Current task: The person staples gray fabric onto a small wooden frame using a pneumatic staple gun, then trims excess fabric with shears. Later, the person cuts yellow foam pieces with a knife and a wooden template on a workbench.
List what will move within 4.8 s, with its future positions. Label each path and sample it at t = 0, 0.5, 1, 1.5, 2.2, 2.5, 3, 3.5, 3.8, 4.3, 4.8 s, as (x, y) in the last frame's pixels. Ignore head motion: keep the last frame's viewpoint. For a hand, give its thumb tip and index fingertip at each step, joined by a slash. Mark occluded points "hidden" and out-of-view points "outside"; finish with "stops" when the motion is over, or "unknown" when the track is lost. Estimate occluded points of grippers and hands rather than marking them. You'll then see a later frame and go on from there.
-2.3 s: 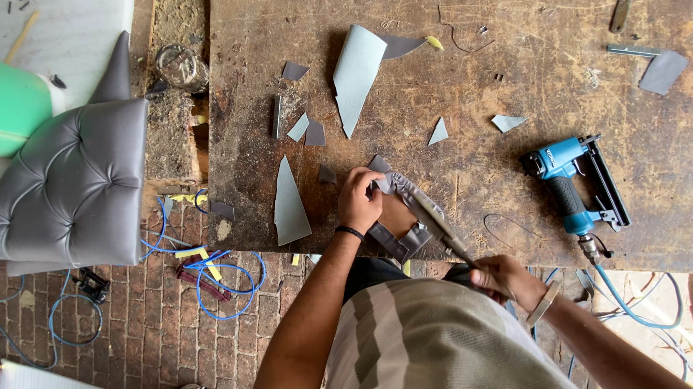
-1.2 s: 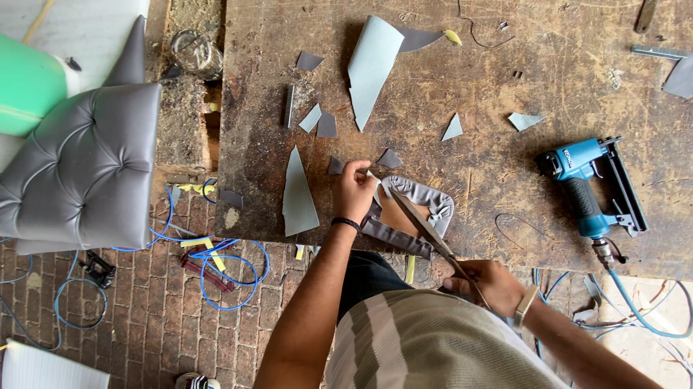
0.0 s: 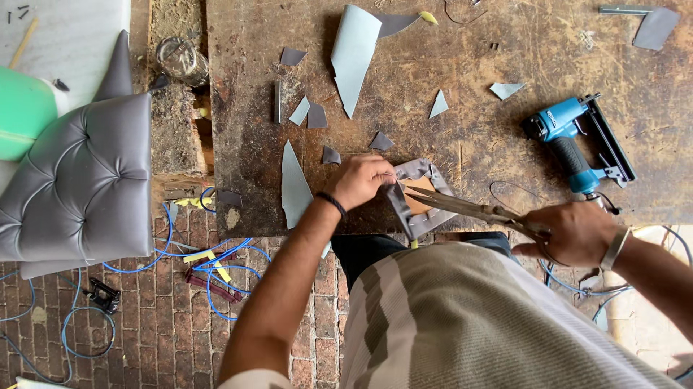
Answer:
small gray upholstered pad: (419, 198) (438, 197) (442, 197) (445, 197) (448, 191) (442, 191) (421, 178) (416, 163) (422, 153) (410, 159) (406, 152)
large metal shears: (489, 214) (494, 204) (497, 213) (486, 209) (476, 214) (493, 174) (488, 115) (498, 98) stops
small gray fabric offcut: hidden hidden hidden (424, 195) (434, 190) (356, 141) stops
left hand: (396, 177)/(394, 178) (420, 182)/(418, 182) (420, 192)/(418, 190) (428, 192)/(425, 189) (428, 184)/(430, 181) (362, 162)/(347, 150) (401, 164)/(394, 172) (402, 118)/(402, 127) (410, 133)/(401, 111) (413, 130)/(413, 116) (413, 134)/(412, 109)
right hand: (514, 257)/(526, 238) (524, 240)/(531, 216) (528, 249)/(531, 225) (510, 238)/(520, 224) (504, 226)/(504, 223) (495, 202)/(515, 209) (487, 145)/(500, 123) (412, 158)/(412, 159) (420, 138)/(418, 141) (418, 144)/(415, 149) (508, 142)/(523, 130)

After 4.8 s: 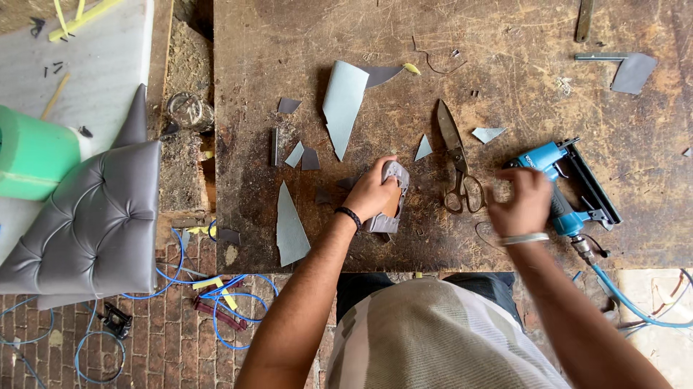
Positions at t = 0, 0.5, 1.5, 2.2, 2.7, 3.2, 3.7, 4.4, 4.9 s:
small gray upholstered pad: (389, 197) (393, 198) (394, 199) (395, 198) (396, 199) (394, 198) (392, 197) (372, 186) (379, 196)
blue pneumatic staple gun: (560, 183) (561, 179) (448, 186) (452, 191) (444, 195) (441, 196) (451, 189) (534, 157) (538, 167)
left hand: (394, 180)/(394, 157) (404, 179)/(409, 152) (405, 182)/(411, 154) (407, 193)/(408, 158) (404, 196)/(406, 156) (397, 196)/(403, 158) (391, 194)/(397, 157) (374, 194)/(354, 163) (356, 172)/(359, 175)
right hand: (487, 187)/(500, 177) (530, 192)/(578, 169) (446, 205)/(453, 195) (452, 217)/(456, 204) (440, 217)/(453, 209) (439, 221)/(450, 216) (447, 212)/(455, 206) (512, 172)/(521, 149) (417, 225)/(412, 194)

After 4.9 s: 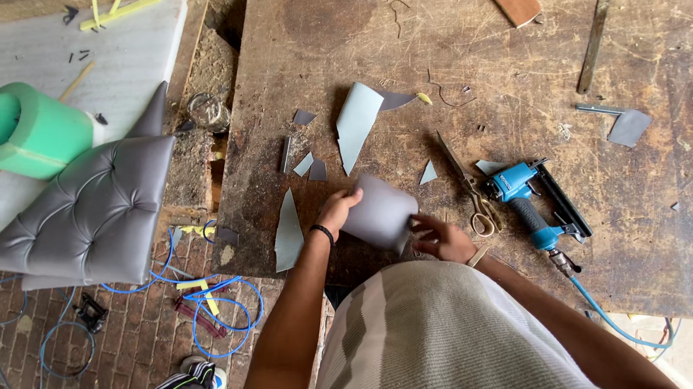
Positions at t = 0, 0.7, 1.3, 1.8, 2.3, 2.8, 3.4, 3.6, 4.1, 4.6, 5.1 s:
small gray upholstered pad: (380, 213) (396, 210) (395, 210) (395, 213) (381, 202) (374, 194) (366, 194) (344, 206) (133, 201) (95, 200) (86, 204)
left hand: (361, 188)/(362, 191) (395, 249)/(395, 189) (394, 246)/(393, 188) (394, 247)/(389, 193) (381, 228)/(352, 195) (380, 228)/(350, 197) (371, 228)/(345, 204) (334, 208)/(308, 210) (124, 229)/(96, 232) (103, 233)/(84, 238) (179, 195)/(160, 182)
right hand: (415, 245)/(412, 215) (404, 245)/(402, 193) (407, 244)/(405, 192) (404, 251)/(410, 200) (399, 239)/(408, 193) (395, 240)/(397, 197) (386, 239)/(395, 196) (375, 233)/(375, 199) (222, 237)/(220, 221) (187, 241)/(191, 231) (237, 199)/(243, 196)

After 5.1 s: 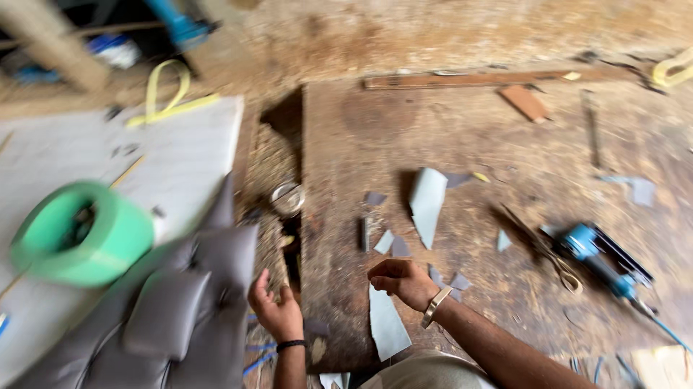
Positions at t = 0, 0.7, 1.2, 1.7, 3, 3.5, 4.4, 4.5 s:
large metal shears: (544, 249) (544, 249) (513, 217) (448, 173) (442, 180) stops
blue pneumatic staple gun: (598, 257) (590, 256) (669, 223) hidden hidden (660, 216) stops
wooden board with rounded corners: (524, 103) (524, 103) (524, 103) (519, 99) (488, 241) (461, 261) (474, 273) (474, 273)
left hand: (285, 285)/(266, 272) (542, 255)/(537, 242) (561, 262)/(546, 225) (500, 210)/(490, 193) (392, 268)/(388, 263) (424, 286)/(422, 277) (310, 200)/(272, 178) (304, 206)/(271, 182)
right hand: (374, 281)/(370, 277) (602, 270)/(623, 258) (682, 218)/(685, 215) (528, 115)/(540, 94) (531, 263)/(481, 236) (473, 293)/(453, 256) (475, 291)/(476, 271) (468, 298)/(472, 277)

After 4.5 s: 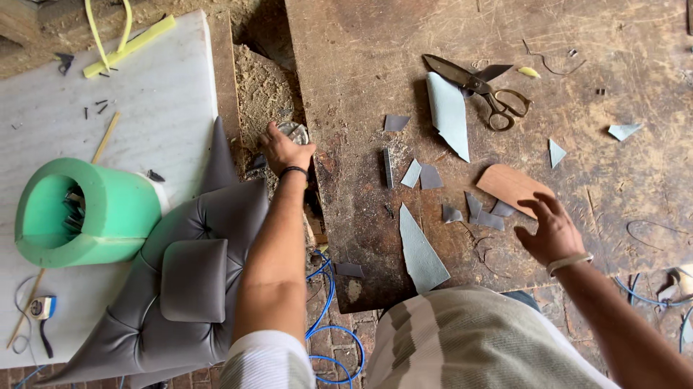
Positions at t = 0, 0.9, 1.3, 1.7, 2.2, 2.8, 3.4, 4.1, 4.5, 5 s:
wooden board with rounded corners: (514, 190) (514, 190) (514, 190) (485, 192) (456, 242) (401, 297) (468, 250) (506, 239) (553, 201) (555, 202)
metal spray gun with cup: (291, 137) (418, 180) (574, 171) outside outside (473, 164) (580, 94) (621, 124) outside (631, 168)
left hand: (314, 148)/(269, 126) (447, 197)/(396, 92) (627, 179)/(583, 95) (504, 206)/(520, 167) (511, 282)/(474, 252) (468, 345)/(417, 327) (504, 296)/(463, 264) (532, 279)/(493, 246) (556, 232)/(528, 198) (498, 282)/(485, 268)
right hand: (514, 230)/(519, 205) (399, 269)/(422, 206) (529, 240)/(555, 205) outside outside (511, 197)/(499, 196) (578, 154)/(569, 150) (623, 189)/(609, 162) outside (644, 240)/(634, 206)

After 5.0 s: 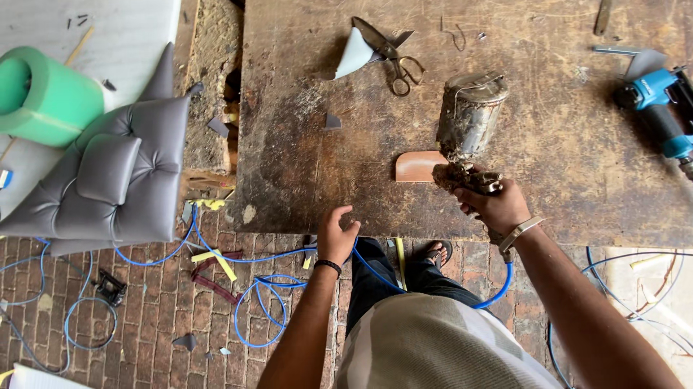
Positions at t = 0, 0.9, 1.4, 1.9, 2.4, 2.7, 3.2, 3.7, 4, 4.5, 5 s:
metal spray gun with cup: (468, 132) (609, 87) outside outside outside outside (633, 12) (514, 8) (469, 40) (239, 83) (220, 98)
left hand: (357, 222)/(348, 208) (376, 221)/(373, 209) (366, 206)/(364, 195) (362, 199)/(361, 189) (376, 200)/(375, 189) (378, 202)/(377, 191) (367, 210)/(365, 200) (334, 214)/(333, 205) (326, 203)/(325, 194) (263, 165)/(247, 154) (231, 159)/(223, 151)
right hand: (461, 194)/(470, 169) (523, 139)/(560, 124) (560, 33)/(611, 3) outside outside outside (520, 87)/(536, 67) (453, 89)/(464, 78) (429, 108)/(437, 97) (232, 146)/(248, 111) (308, 158)/(311, 154)

